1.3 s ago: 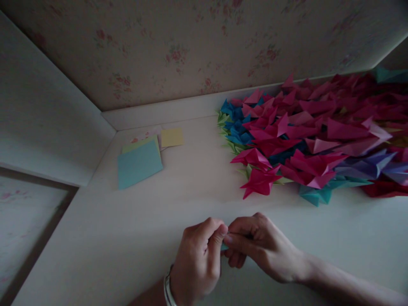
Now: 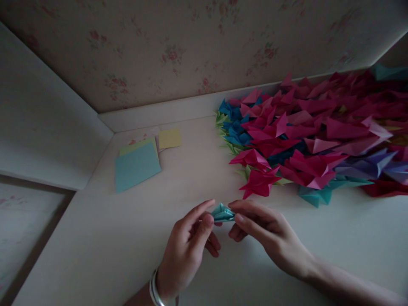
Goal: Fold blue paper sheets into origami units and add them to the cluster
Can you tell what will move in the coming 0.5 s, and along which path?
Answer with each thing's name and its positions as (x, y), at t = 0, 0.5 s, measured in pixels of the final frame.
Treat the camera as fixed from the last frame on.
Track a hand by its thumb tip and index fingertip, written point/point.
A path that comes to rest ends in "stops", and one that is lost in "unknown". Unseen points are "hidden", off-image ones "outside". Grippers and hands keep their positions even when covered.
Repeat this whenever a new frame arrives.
small light blue folded origami unit: (222, 213) (226, 223)
left hand: (212, 216)/(216, 205) (217, 225)/(220, 223)
right hand: (235, 216)/(224, 214) (234, 225)/(227, 218)

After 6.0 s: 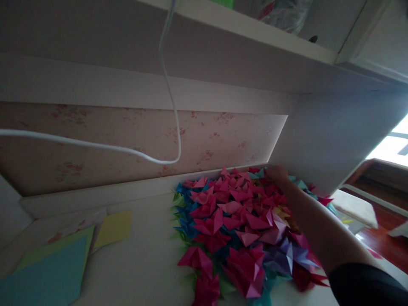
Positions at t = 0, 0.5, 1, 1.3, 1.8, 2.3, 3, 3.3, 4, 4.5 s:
light blue square paper sheet: (48, 279) (48, 279) (37, 286) (45, 286) outside outside outside outside outside outside

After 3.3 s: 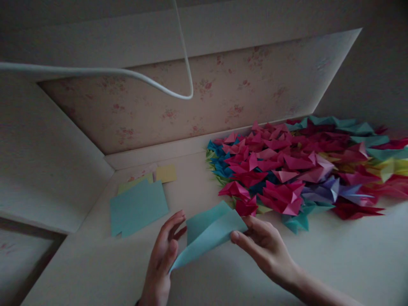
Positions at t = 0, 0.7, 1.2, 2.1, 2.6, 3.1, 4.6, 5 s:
light blue square paper sheet: (210, 232) (212, 253) (212, 256) (210, 254) (217, 260) (217, 260) (216, 257) (216, 256)
left hand: (173, 237)/(182, 220) (197, 252)/(196, 232) (198, 244)/(201, 252) (192, 248)/(196, 233) (205, 258)/(207, 237) (200, 254)/(208, 237) (196, 254)/(203, 235) (196, 254)/(203, 234)
right hand: (231, 232)/(239, 241) (227, 233)/(235, 247) (227, 237)/(245, 256) (231, 224)/(224, 224) (223, 229)/(224, 230) (223, 227)/(226, 228) (221, 229)/(223, 257) (231, 227)/(232, 255)

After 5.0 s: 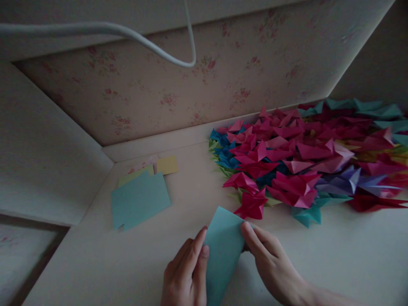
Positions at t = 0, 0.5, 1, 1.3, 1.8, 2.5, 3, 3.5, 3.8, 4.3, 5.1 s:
light blue square paper sheet: (222, 250) (221, 249) (222, 248) (224, 252) (217, 247) (216, 238) (213, 245) (214, 225) (215, 225) (213, 225) (212, 223)
left hand: (202, 249)/(208, 229) (202, 253)/(204, 231) (200, 251)/(203, 230) (199, 249)/(204, 229) (195, 243)/(198, 224) (202, 239)/(206, 249) (200, 238)/(200, 234) (209, 247)/(214, 252) (209, 245)/(212, 250) (207, 240)/(202, 236) (204, 238)/(202, 245)
right hand: (240, 222)/(240, 250) (221, 245)/(234, 277) (219, 266)/(226, 299) (218, 275)/outside outside/(244, 303) (213, 271)/(216, 274) (236, 252)/(219, 242) (233, 245)/(232, 257) (233, 232)/(236, 245) (232, 232)/(234, 236) (229, 234)/(230, 245)

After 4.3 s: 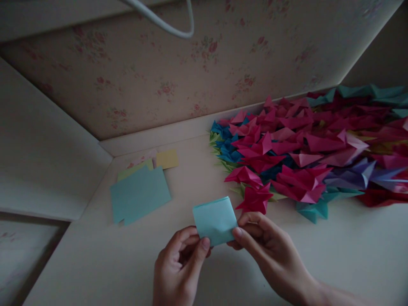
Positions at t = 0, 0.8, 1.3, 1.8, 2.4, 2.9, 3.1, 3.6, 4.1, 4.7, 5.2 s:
light blue square paper sheet: (215, 222) (213, 219) (213, 219) (211, 219) (215, 221) (217, 220) (215, 224) (216, 230) (224, 230) (218, 230) (221, 220)
left hand: (208, 237)/(203, 233) (205, 235)/(203, 241) (205, 231)/(193, 228) (203, 232)/(193, 228) (207, 234)/(197, 229) (208, 232)/(198, 222) (215, 236)/(217, 246) (219, 239)/(221, 258) (204, 228)/(210, 247) (207, 235)/(210, 243) (208, 241)/(206, 228)
right hand: (235, 229)/(237, 233) (231, 231)/(233, 242) (233, 229)/(238, 228) (229, 231)/(230, 236) (227, 226)/(223, 237) (228, 227)/(226, 237) (226, 232)/(224, 240) (225, 231)/(225, 244) (235, 213)/(245, 242) (226, 236)/(231, 261) (243, 212)/(229, 222)

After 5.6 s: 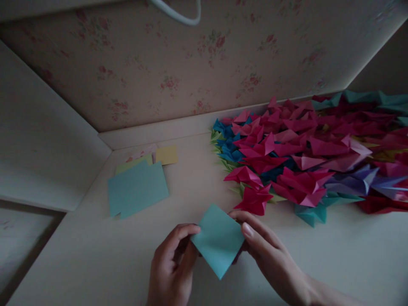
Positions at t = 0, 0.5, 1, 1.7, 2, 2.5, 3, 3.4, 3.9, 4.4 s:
light blue square paper sheet: (218, 240) (199, 232) (205, 220) (205, 217) (201, 213) (201, 214) stops
left hand: (199, 237)/(199, 233) (186, 226)/(173, 235) (201, 235)/(204, 229) (207, 246)/(213, 239) (200, 237)/(206, 241) (198, 235)/(197, 226) (201, 234)/(199, 224) (200, 234)/(195, 226) (203, 229)/(197, 216) (204, 232)/(206, 236)
right hand: (241, 226)/(226, 223) (230, 257)/(216, 246) (233, 256)/(216, 252) (230, 246)/(228, 241) (228, 243)/(223, 237) (229, 232)/(230, 243) (227, 228)/(232, 236) (226, 228)/(227, 229) stops

